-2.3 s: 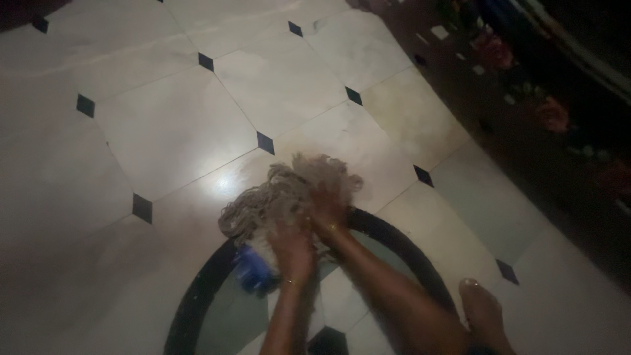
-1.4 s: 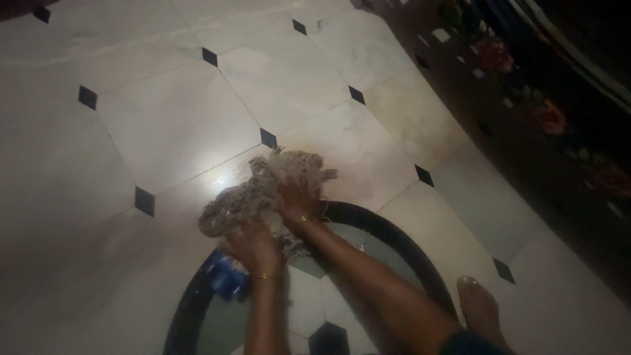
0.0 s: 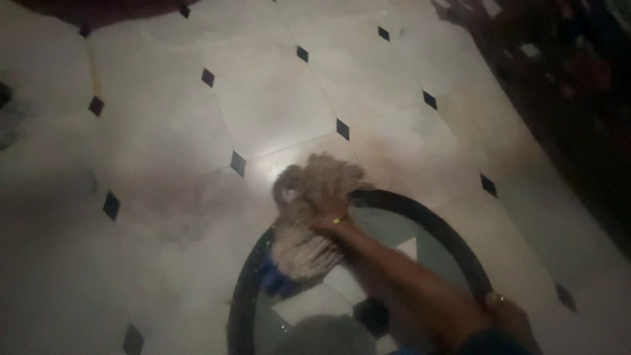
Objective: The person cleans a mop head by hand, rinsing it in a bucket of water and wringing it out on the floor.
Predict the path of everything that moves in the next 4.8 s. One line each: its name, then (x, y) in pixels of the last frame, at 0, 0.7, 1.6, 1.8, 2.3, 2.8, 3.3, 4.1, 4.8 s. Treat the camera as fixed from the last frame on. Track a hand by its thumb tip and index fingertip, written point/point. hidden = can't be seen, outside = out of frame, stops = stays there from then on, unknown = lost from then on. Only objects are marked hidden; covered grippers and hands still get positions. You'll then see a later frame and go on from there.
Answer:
string mop head with blue plastic clip: (310, 222) (220, 230) (27, 350) outside (285, 327) (336, 281) (368, 276) (412, 262) (564, 269)
left hand: (205, 327)/(195, 314) outside outside outside outside/(310, 338) (388, 329)/(359, 299) (407, 322)/(384, 291) (427, 293)/(402, 264) (562, 326)/(545, 288)
right hand: (295, 211)/(296, 193) (198, 239)/(198, 181) (61, 316)/(16, 293) outside (315, 313)/(303, 289) (349, 279)/(336, 258) (382, 277)/(376, 255) (444, 278)/(435, 257) (530, 271)/(538, 251)

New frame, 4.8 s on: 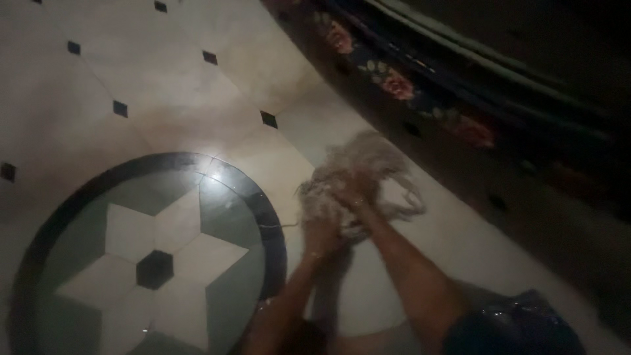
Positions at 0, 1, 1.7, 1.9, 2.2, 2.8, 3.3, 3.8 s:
string mop head with blue plastic clip: (353, 185) (346, 132) (311, 195) (292, 207) (287, 202) (279, 177) (184, 286) outside
left hand: (349, 239)/(336, 209) (387, 160)/(382, 129) (294, 241)/(283, 220) (278, 276)/(271, 243) (275, 261)/(274, 228) (277, 232)/(266, 202) outside/(181, 338) outside
right hand: (328, 197)/(338, 174) (381, 131)/(392, 118) (282, 212)/(297, 184) (261, 230)/(273, 200) (264, 216)/(274, 189) (264, 184)/(270, 159) (172, 316)/(157, 285) outside

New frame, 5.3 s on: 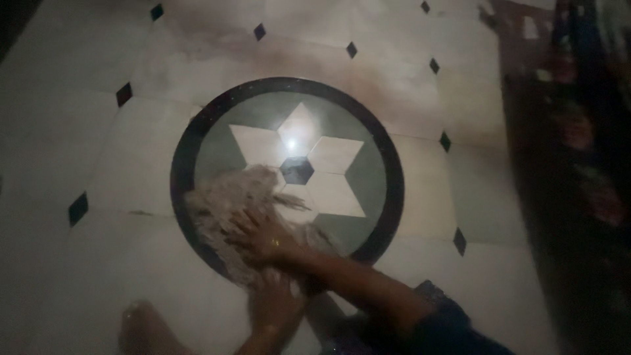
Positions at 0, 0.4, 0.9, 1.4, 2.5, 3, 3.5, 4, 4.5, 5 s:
string mop head with blue plastic clip: (251, 225) (240, 178) (350, 165) (348, 202) (309, 231) (299, 235) (292, 225) (293, 226) (298, 229) (301, 226)
left hand: (309, 289)/(282, 268) (294, 208)/(271, 191) (367, 219)/(364, 188) (336, 278)/(334, 238) (282, 297)/(290, 263) (292, 269)/(291, 243) (323, 224)/(313, 199) (323, 225)/(315, 201) (328, 231)/(323, 206) (327, 237)/(330, 213)
right hand: (239, 258)/(224, 236) (236, 183)/(224, 158) (359, 166)/(364, 146) (326, 216)/(337, 193) (304, 236)/(300, 208) (310, 211)/(309, 190) (321, 216)/(322, 196) (321, 217)/(323, 193) (320, 225)/(331, 195) (329, 231)/(339, 210)

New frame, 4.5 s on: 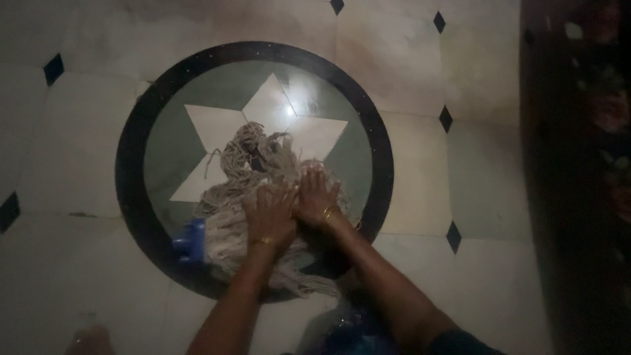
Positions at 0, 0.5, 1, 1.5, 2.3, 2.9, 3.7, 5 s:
string mop head with blue plastic clip: (264, 212) (268, 209) (278, 208) (293, 195) (311, 178) (300, 199) (296, 190) (274, 109)
left hand: (297, 216)/(293, 187) (296, 223)/(301, 195) (307, 218)/(309, 192) (328, 196)/(331, 169) (358, 176)/(364, 155) (343, 232)/(335, 201) (330, 198)/(327, 169) (318, 106)/(310, 82)
right hand: (291, 206)/(305, 172) (301, 214)/(314, 188) (309, 215)/(316, 192) (329, 185)/(342, 162) (358, 171)/(370, 153) (324, 220)/(340, 197) (326, 183)/(335, 163) (324, 96)/(331, 77)

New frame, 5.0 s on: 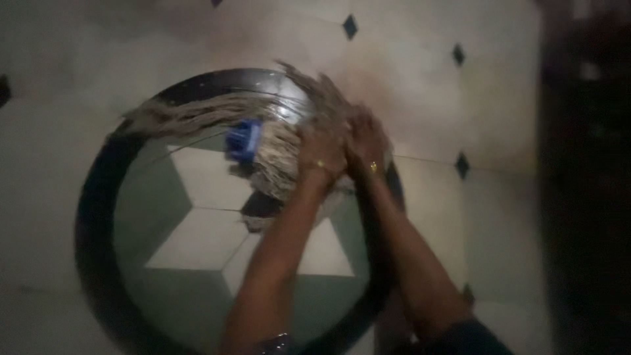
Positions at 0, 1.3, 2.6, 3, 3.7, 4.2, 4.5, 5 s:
string mop head with blue plastic clip: (294, 146) (256, 234) (288, 213) (263, 249) (297, 204) (252, 249) (267, 234) (286, 210)
left hand: (340, 146)/(332, 122) (284, 240)/(271, 206) (330, 231)/(334, 200) (299, 265)/(292, 238) (341, 218)/(340, 194) (283, 260)/(273, 239) (305, 227)/(300, 203) (316, 219)/(316, 196)
right hand: (344, 135)/(351, 117) (279, 221)/(279, 188) (323, 226)/(332, 199) (296, 266)/(292, 230) (326, 220)/(342, 193) (278, 259)/(273, 230) (296, 246)/(305, 203) (316, 217)/(315, 191)

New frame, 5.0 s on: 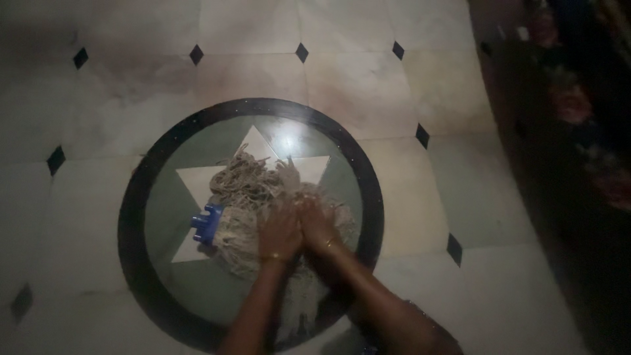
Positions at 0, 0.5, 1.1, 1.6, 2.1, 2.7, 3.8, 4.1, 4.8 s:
string mop head with blue plastic clip: (271, 219) (236, 264) (247, 219) (246, 245) (253, 246) (248, 219) (248, 212) (254, 217) (251, 250)
left hand: (297, 221)/(295, 200) (277, 265)/(259, 244) (287, 223)/(282, 199) (271, 256)/(265, 243) (282, 240)/(272, 218) (280, 223)/(275, 200) (287, 221)/(285, 196) (285, 221)/(282, 199) (277, 251)/(268, 229)
right hand: (302, 220)/(297, 196) (271, 263)/(259, 236) (285, 237)/(286, 200) (271, 259)/(265, 224) (284, 243)/(280, 212) (281, 236)/(285, 202) (283, 237)/(294, 202) (290, 232)/(288, 195) (283, 246)/(272, 220)

